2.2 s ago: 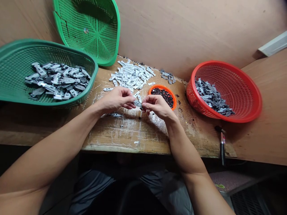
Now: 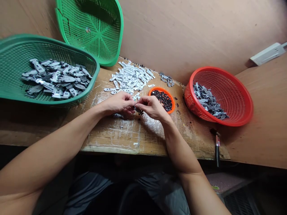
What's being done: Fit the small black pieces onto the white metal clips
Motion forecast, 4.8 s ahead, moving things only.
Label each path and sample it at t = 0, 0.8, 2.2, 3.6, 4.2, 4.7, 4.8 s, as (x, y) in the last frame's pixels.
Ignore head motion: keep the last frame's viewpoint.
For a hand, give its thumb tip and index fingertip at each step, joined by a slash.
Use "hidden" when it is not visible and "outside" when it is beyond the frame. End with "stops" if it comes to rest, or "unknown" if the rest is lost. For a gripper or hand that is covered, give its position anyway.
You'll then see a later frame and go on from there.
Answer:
grey metal clip: (138, 110) (139, 111) (136, 101) (135, 102) (136, 104) (133, 105) (134, 105)
left hand: (141, 107)/(133, 107) (141, 106)/(135, 107) (134, 96)/(129, 96) (134, 98)/(129, 97) (138, 100)/(128, 96) (138, 103)/(135, 98) (139, 103)/(136, 99)
right hand: (133, 106)/(136, 109) (134, 106)/(138, 108) (143, 103)/(142, 106) (137, 99)/(146, 99) (134, 100)/(144, 103) (133, 103)/(138, 108) (132, 103)/(138, 108)

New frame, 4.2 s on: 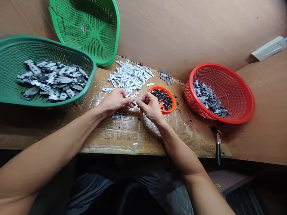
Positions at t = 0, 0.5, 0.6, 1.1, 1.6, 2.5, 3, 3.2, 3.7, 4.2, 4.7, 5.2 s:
grey metal clip: (117, 116) (117, 116) (117, 116) (117, 116) (117, 116) (117, 116) (117, 116) (116, 116) (135, 101) (135, 101) (132, 101) (132, 101)
left hand: (137, 100)/(126, 96) (136, 103)/(133, 97) (137, 103)/(134, 99) (139, 103)/(135, 104) (140, 100)/(136, 99) (140, 99)/(137, 103) (105, 90)/(104, 86) (112, 118)/(109, 118) (137, 100)/(132, 100) (138, 98)/(130, 97) (135, 96)/(128, 97) (133, 97)/(129, 97)
right hand: (132, 99)/(142, 102) (131, 103)/(137, 108) (131, 103)/(137, 108) (137, 105)/(136, 105) (133, 101)/(138, 106) (142, 97)/(148, 106) (156, 100)/(154, 100) (158, 100)/(156, 101) (151, 100)/(150, 100) (134, 102)/(138, 105) (139, 99)/(141, 101) (157, 100)/(155, 102)

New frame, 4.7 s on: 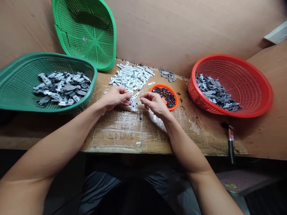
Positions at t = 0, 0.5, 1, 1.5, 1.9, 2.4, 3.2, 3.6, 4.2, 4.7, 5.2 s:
grey metal clip: (133, 102) (133, 101) (134, 103) (136, 106) (136, 106) (136, 106) (137, 107) (130, 100) (130, 98) (131, 101) (132, 100)
left hand: (135, 97)/(129, 98) (134, 98)/(130, 98) (135, 98)/(130, 99) (137, 100)/(132, 101) (136, 102)/(130, 102) (135, 102)/(129, 101) (137, 102)/(133, 100) (131, 96)/(126, 95) (128, 94)/(125, 92) (133, 97)/(128, 94) (134, 96)/(129, 94)
right hand: (140, 99)/(142, 101) (160, 99)/(157, 100) (159, 95)/(158, 96) (132, 100)/(137, 102) (132, 99)/(137, 102) (134, 99)/(138, 101) (133, 100)/(138, 104) (140, 97)/(134, 96) (142, 101)/(142, 103) (137, 101)/(137, 103) (137, 101)/(135, 102)

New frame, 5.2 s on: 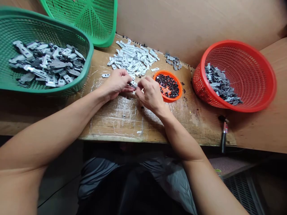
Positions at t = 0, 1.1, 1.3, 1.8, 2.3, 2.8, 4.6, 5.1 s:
grey metal clip: (133, 85) (138, 86) (139, 91) (140, 88) (142, 87) (141, 85) hidden hidden
white metal strip: (134, 84) (139, 84) (140, 90) (141, 87) (142, 87) (142, 86) hidden hidden
left hand: (135, 81)/(129, 78) (143, 83)/(137, 81) (145, 91)/(136, 93) (141, 89)/(138, 93) (143, 90)/(139, 89) (146, 89)/(140, 87) (125, 83)/(123, 85) (139, 105)/(139, 106)
right hand: (138, 87)/(136, 88) (137, 89)/(139, 95) (138, 92)/(138, 94) (138, 87)/(144, 96) (137, 89)/(143, 94) (140, 88)/(145, 95) unknown

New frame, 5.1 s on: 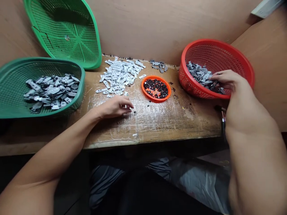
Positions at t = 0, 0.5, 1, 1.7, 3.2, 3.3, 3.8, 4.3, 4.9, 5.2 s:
handful of grey metal clips: (214, 82) (197, 65) (131, 110) stops
left hand: (131, 111)/(132, 112) (118, 90)/(121, 90) (116, 94)/(118, 95) (127, 103)/(135, 104) (124, 90)/(120, 90) (125, 91)/(121, 91) (126, 92)/(122, 92) (129, 96)/(124, 92) (129, 97)/(125, 91) (128, 94)/(123, 93)
right hand: (206, 70)/(209, 80) (195, 64)/(197, 66) (140, 95)/(138, 94) (153, 90)/(152, 90) (129, 101)/(130, 102) (129, 101)/(130, 103) (126, 101)/(131, 102) (124, 99)/(131, 100) (126, 99)/(131, 99) (127, 102)/(131, 99)

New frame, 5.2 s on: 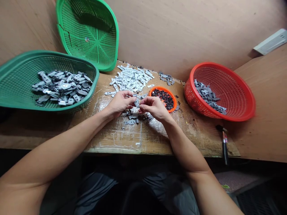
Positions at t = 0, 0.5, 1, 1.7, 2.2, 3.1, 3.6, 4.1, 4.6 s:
grey metal clip: (137, 103) (137, 105) (136, 106) (129, 99) (134, 105) (124, 98) (128, 98) (131, 102) (134, 108)
white metal strip: hidden hidden hidden hidden hidden hidden (136, 104) (139, 98) (137, 102)
left hand: (138, 100)/(133, 98) (141, 100)/(136, 100) (136, 100)/(133, 101) (129, 94)/(125, 94) (136, 101)/(131, 100) (124, 89)/(119, 88) (128, 92)/(123, 91) (132, 97)/(129, 97) (135, 102)/(132, 101)
right hand: (137, 107)/(140, 106) (138, 109)/(141, 108) (142, 106)/(143, 105) (159, 99)/(157, 100) (137, 99)/(142, 102) (135, 100)/(134, 102) (140, 105)/(142, 106) (142, 100)/(144, 103) (143, 101)/(142, 107)

